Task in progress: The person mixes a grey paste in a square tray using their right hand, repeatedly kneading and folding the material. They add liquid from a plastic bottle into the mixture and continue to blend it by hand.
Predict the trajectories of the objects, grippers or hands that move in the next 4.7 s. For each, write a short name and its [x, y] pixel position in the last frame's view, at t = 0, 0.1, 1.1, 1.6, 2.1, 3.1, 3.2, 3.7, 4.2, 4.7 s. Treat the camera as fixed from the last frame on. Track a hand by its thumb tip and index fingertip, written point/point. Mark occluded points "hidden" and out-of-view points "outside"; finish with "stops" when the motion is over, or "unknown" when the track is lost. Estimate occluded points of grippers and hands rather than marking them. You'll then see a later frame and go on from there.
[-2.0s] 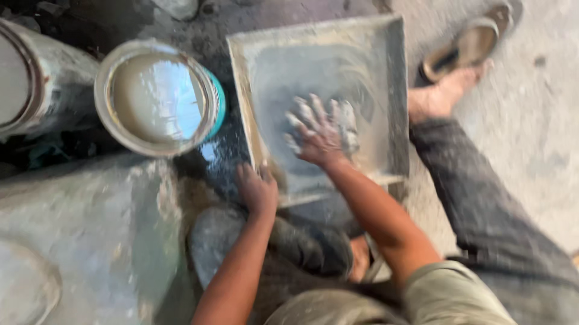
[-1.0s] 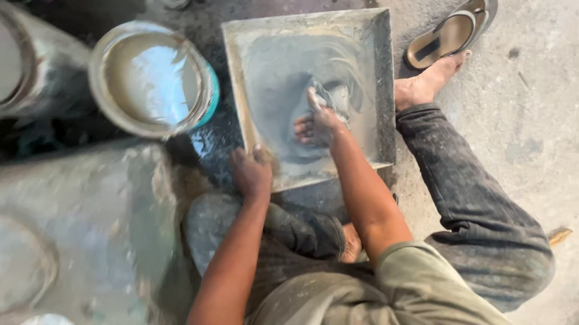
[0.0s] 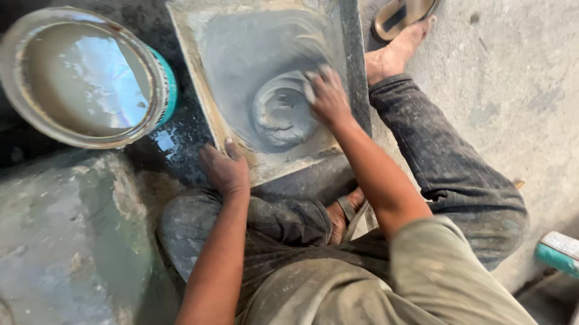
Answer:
lump of grey paste: [286, 108] [287, 108] [272, 93] [288, 74] [298, 86] [288, 74] [288, 70] [308, 90] [300, 90] [299, 94]
left hand: [231, 141]/[216, 148] [231, 138]/[217, 146] [209, 133]/[210, 136] [210, 140]/[214, 146] [210, 137]/[212, 141] [210, 142]/[211, 147] [210, 139]/[211, 145] [208, 144]/[208, 148] [208, 132]/[207, 136] [207, 138]/[208, 144]
right hand: [299, 89]/[304, 69] [302, 107]/[322, 83] [249, 146]/[235, 130] [221, 73]/[223, 48] [276, 105]/[281, 70] [271, 46]/[281, 24] [270, 30]/[283, 7] [254, 100]/[259, 74] [259, 129]/[256, 121] [279, 51]/[298, 9]

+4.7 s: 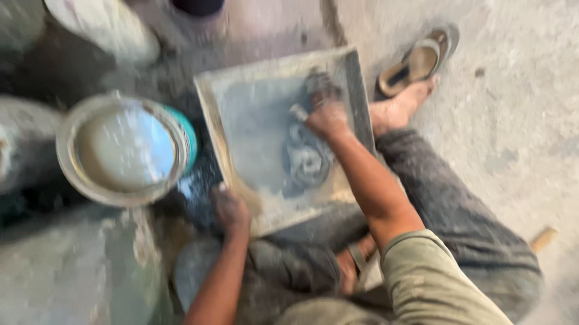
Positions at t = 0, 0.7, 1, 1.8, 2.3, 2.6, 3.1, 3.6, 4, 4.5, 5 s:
lump of grey paste: [310, 144] [281, 138] [281, 131] [273, 142] [274, 143] [267, 137] [264, 131] [269, 126] [301, 176] [285, 159] [278, 161]
left hand: [223, 186]/[225, 190] [223, 183]/[224, 186] [225, 189]/[224, 189] [227, 179]/[227, 179] [229, 180]/[230, 183] [229, 180]/[230, 183] [235, 179]/[226, 176] [241, 172]/[223, 159] [240, 172]/[226, 163] [234, 179]/[227, 174] [232, 174]/[223, 164]
right hand: [291, 108]/[309, 72] [250, 152]/[253, 127] [273, 120]/[277, 97] [340, 179]/[343, 177] [304, 180]/[320, 162] [273, 147]/[275, 133] [268, 134]/[274, 121] [263, 154]/[252, 134] [315, 192]/[296, 186] [280, 201]/[264, 197] [288, 152]/[274, 142]

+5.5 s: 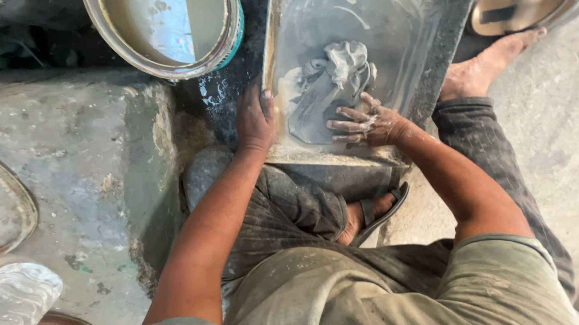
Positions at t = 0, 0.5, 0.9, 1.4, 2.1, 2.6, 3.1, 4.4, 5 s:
lump of grey paste: [340, 79] [329, 76] [380, 40] [357, 49] [357, 49] [357, 49] [357, 49] [321, 52] [337, 67]
left hand: [268, 93]/[260, 76] [263, 94]/[258, 77] [265, 93]/[258, 79] [268, 90]/[261, 75] [265, 91]/[261, 75] [255, 99]/[249, 85] [257, 97]/[250, 81] [271, 98]/[260, 82] [271, 84]/[264, 70]
right hand: [349, 147]/[331, 139] [297, 143]/[279, 131] [367, 59]/[367, 44] [358, 137]/[361, 133] [338, 147]/[314, 150] [298, 152]/[273, 152] [284, 126]/[266, 107] [302, 53]/[301, 23] [345, 102]/[347, 76]

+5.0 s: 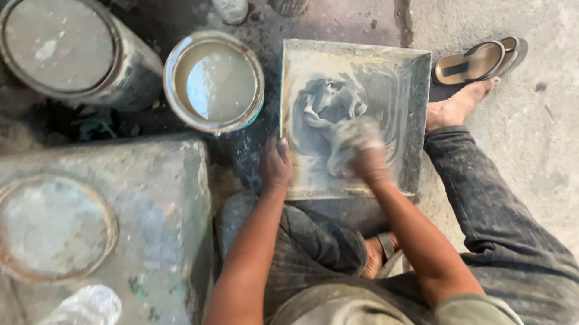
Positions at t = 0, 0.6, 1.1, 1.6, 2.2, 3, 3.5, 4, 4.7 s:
lump of grey paste: [337, 122] [330, 102] [333, 110] [337, 103] [340, 95] [346, 131] [339, 123] [347, 147] [341, 133]
left hand: [284, 140]/[277, 131] [285, 147]/[275, 136] [282, 155]/[273, 143] [282, 144]/[272, 135] [280, 151]/[271, 143] [280, 150]/[272, 144] [278, 154]/[270, 149] [282, 148]/[272, 144] [281, 144]/[273, 136]
right hand: [347, 150]/[346, 129] [306, 102]/[306, 75] [303, 117]/[304, 98] [320, 153]/[313, 135] [290, 106]/[300, 76] [323, 135]/[322, 119] [325, 87]/[321, 72] [334, 163]/[332, 150] [301, 160]/[293, 142]

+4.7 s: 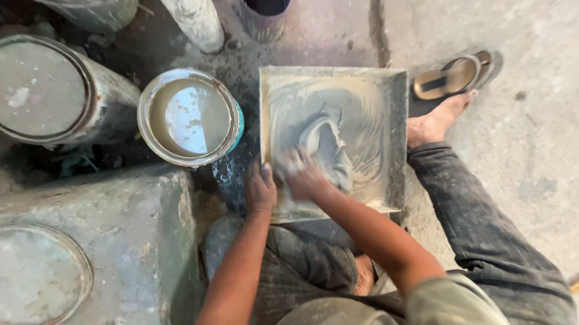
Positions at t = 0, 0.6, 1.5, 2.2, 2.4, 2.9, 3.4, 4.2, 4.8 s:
lump of grey paste: [324, 152] [327, 137] [339, 152] [337, 158] [340, 163] [327, 138] [319, 140] [334, 148] [331, 145]
left hand: [267, 164]/[259, 155] [266, 174]/[259, 166] [265, 173]/[256, 168] [268, 169]/[258, 160] [270, 171]/[261, 165] [270, 172]/[259, 165] [269, 171]/[262, 165] [264, 174]/[256, 166] [265, 167]/[258, 159]
right hand: [289, 178]/[280, 160] [314, 110]/[309, 102] [322, 134]/[325, 150] [340, 133]/[347, 130] [342, 192]/[365, 152] [301, 146]/[308, 129] [322, 105]/[345, 106] [288, 147]/[291, 127] [333, 179]/[326, 171]

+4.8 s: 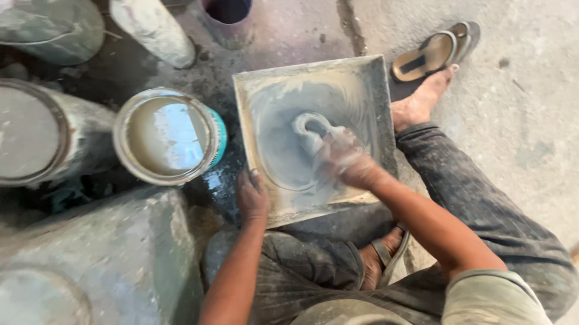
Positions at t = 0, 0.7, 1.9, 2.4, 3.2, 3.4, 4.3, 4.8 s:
lump of grey paste: [318, 140] [306, 135] [313, 142] [315, 132] [328, 134] [320, 129] [314, 114] [334, 132]
right hand: [325, 174]/[317, 167] [290, 121]/[277, 112] [288, 175]/[277, 162] [277, 140]/[274, 121] [286, 136]/[294, 116] [276, 111]/[286, 94] [274, 108]/[282, 89] [319, 137]/[334, 109]

